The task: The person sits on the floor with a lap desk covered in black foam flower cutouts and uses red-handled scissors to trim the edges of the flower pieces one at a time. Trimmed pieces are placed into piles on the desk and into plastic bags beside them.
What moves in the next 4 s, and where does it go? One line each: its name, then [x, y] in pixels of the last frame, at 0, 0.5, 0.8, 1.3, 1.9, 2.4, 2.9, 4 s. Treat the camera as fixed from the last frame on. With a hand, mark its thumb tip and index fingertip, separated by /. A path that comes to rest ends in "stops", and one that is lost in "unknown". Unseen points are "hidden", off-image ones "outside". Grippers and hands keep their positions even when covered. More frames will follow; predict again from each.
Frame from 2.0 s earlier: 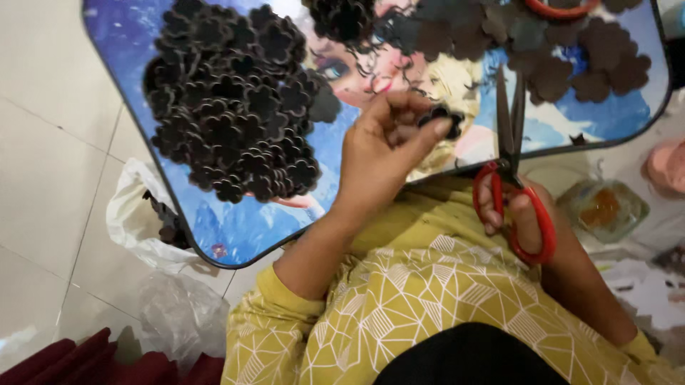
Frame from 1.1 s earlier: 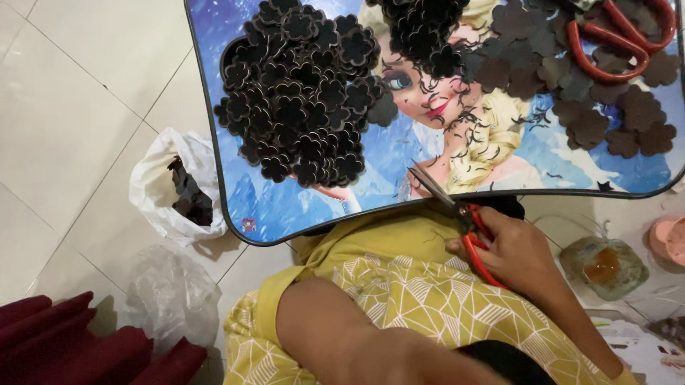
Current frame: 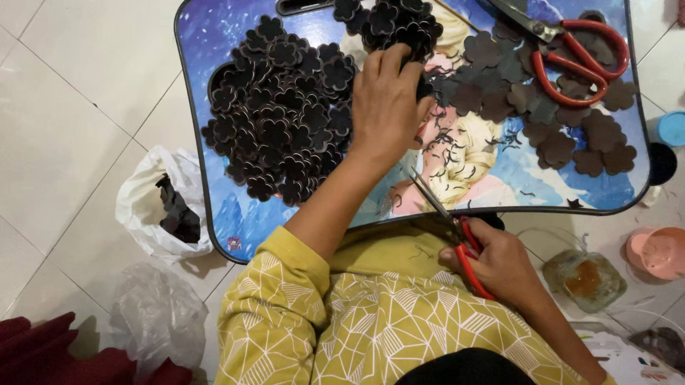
red-handled scissors: [455, 228] [501, 237] [514, 295] [539, 313] [528, 306] [520, 308] [516, 305] [502, 309]
black foam flower cutout: [424, 88] [439, 167] [464, 239] [488, 260] [484, 258] [483, 259] [481, 259] [471, 260]
left hand: [429, 102]/[418, 67] [450, 173]/[442, 148] [486, 272]/[480, 250] [523, 298]/[514, 269] [507, 290]/[497, 268] [502, 292]/[493, 271] [499, 293]/[490, 271] [485, 298]/[478, 272]
right hand: [444, 256]/[465, 245] [499, 271]/[477, 256] [513, 333]/[490, 296] [538, 353]/[519, 315] [534, 351]/[506, 299] [522, 352]/[501, 295] [515, 349]/[508, 318] [509, 354]/[499, 324]

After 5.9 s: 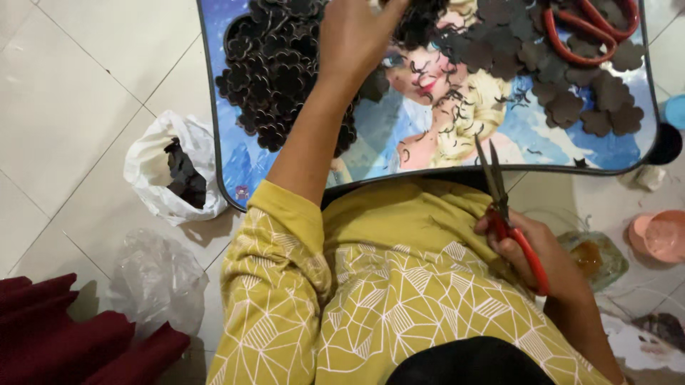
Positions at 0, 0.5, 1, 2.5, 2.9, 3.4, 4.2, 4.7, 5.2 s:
red-handled scissors: [500, 205] [461, 229] [444, 230] [462, 210] [480, 207] [478, 204] [475, 202] [479, 200] [481, 200]
black foam flower cutout: hidden hidden [349, 127] [434, 185] [441, 177] [436, 171] [450, 179] stops
right hand: [500, 244]/[484, 230] [449, 267]/[470, 243] [432, 268]/[456, 245] [460, 254]/[446, 218] [483, 245]/[456, 216] [478, 242]/[456, 214] [479, 241]/[456, 212] [483, 238]/[470, 220] [484, 236]/[472, 221]

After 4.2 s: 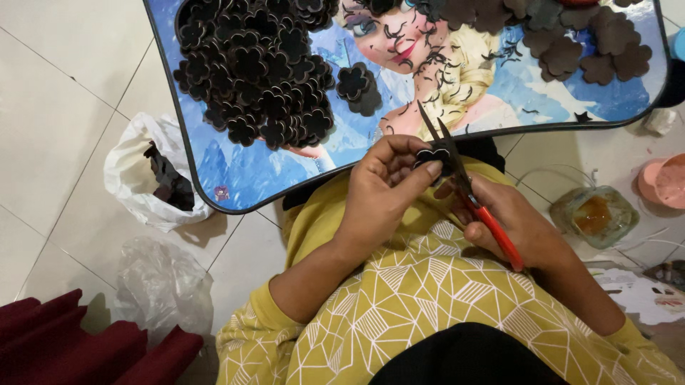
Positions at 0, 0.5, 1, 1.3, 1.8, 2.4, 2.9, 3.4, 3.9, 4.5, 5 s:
left hand: [433, 168]/[427, 150] [438, 171]/[436, 150] [439, 169]/[437, 146] [440, 171]/[438, 148] [436, 171]/[433, 149] [426, 164]/[417, 142] [432, 167]/[421, 143] [437, 169]/[428, 144] [435, 171]/[425, 143] [431, 165]/[417, 139] [432, 164]/[418, 142]
right hand: [470, 232]/[445, 195] [475, 228]/[462, 203] [476, 225]/[463, 203] [479, 227]/[467, 207] [480, 230]/[475, 216] [475, 233]/[476, 221] [482, 237]/[460, 211] [479, 234]/[469, 212] [479, 237]/[482, 224] stops

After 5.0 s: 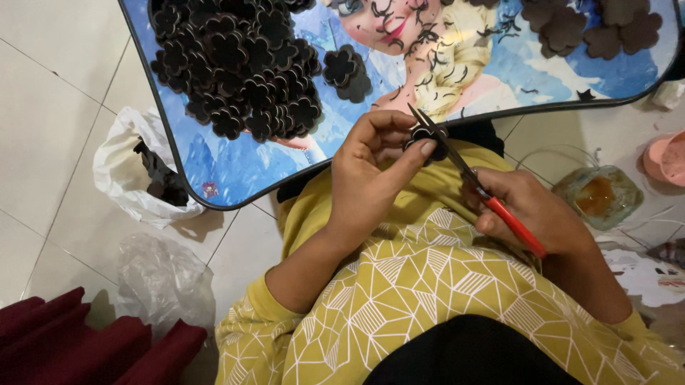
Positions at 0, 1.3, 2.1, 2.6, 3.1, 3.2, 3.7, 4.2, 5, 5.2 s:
red-handled scissors: [471, 176] [474, 171] [480, 173] [480, 172] [481, 171] [481, 171] [482, 168] [484, 170] [481, 174] [482, 177]
black foam flower cutout: [426, 142] [450, 155] [448, 156] [443, 150] [443, 145] [443, 145] [447, 143] [443, 143] [436, 134] [435, 133]
left hand: [427, 146]/[411, 122] [450, 158]/[441, 142] [450, 156]/[447, 140] [444, 152]/[442, 136] [450, 148]/[436, 116] [451, 148]/[435, 119] [455, 150]/[439, 117] [451, 148]/[436, 110] [441, 140]/[424, 100] [437, 139]/[418, 100]
right hand: [475, 224]/[482, 208] [487, 221]/[469, 198] [486, 222]/[462, 181] [491, 223]/[483, 205] [484, 222]/[456, 182] [485, 222]/[456, 177] [490, 221]/[474, 194] [492, 221]/[486, 204] [491, 225]/[490, 209] [489, 227]/[493, 211]

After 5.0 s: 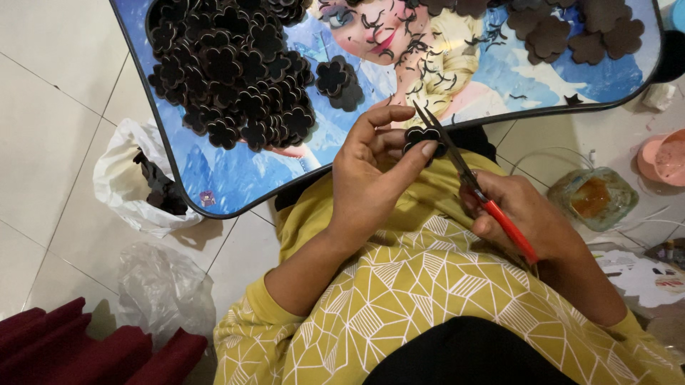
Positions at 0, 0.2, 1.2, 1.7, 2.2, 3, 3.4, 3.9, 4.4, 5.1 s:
black foam flower cutout: [424, 142] [423, 141] [422, 139] [444, 157] [446, 155] [440, 155] [433, 151] [436, 149] [439, 154] [433, 155]
left hand: [428, 147]/[411, 110] [425, 147]/[406, 110] [424, 145]/[407, 114] [449, 163]/[441, 144] [450, 162]/[442, 145] [442, 160]/[437, 142] [432, 151]/[430, 136] [437, 155]/[426, 128] [444, 159]/[430, 121] [439, 158]/[419, 115]
right hand: [478, 227]/[480, 211] [477, 229]/[482, 213] [472, 225]/[465, 205] [484, 223]/[445, 177] [480, 220]/[464, 199] [485, 220]/[478, 208] [482, 222]/[481, 210] [482, 222]/[447, 171] [485, 222]/[463, 189] [485, 225]/[481, 210]

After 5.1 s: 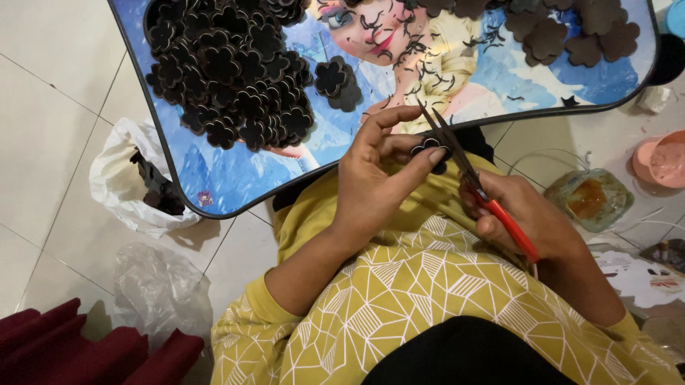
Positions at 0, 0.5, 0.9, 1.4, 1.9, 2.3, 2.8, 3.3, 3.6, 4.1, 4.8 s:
left hand: [436, 157]/[417, 113] [427, 150]/[410, 112] [421, 152]/[413, 120] [430, 159]/[425, 133] [435, 160]/[431, 137] [439, 162]/[433, 140] [440, 163]/[431, 144] [433, 162]/[429, 139] [434, 160]/[430, 136] [437, 162]/[430, 135] [431, 161]/[421, 130]
right hand: [483, 225]/[479, 209] [477, 224]/[479, 211] [479, 216]/[475, 205] [474, 223]/[456, 191] [476, 221]/[459, 189] [473, 220]/[464, 195] [475, 222]/[466, 200] [476, 222]/[477, 211] [478, 224]/[467, 201] [472, 225]/[472, 204] [476, 228]/[478, 212]

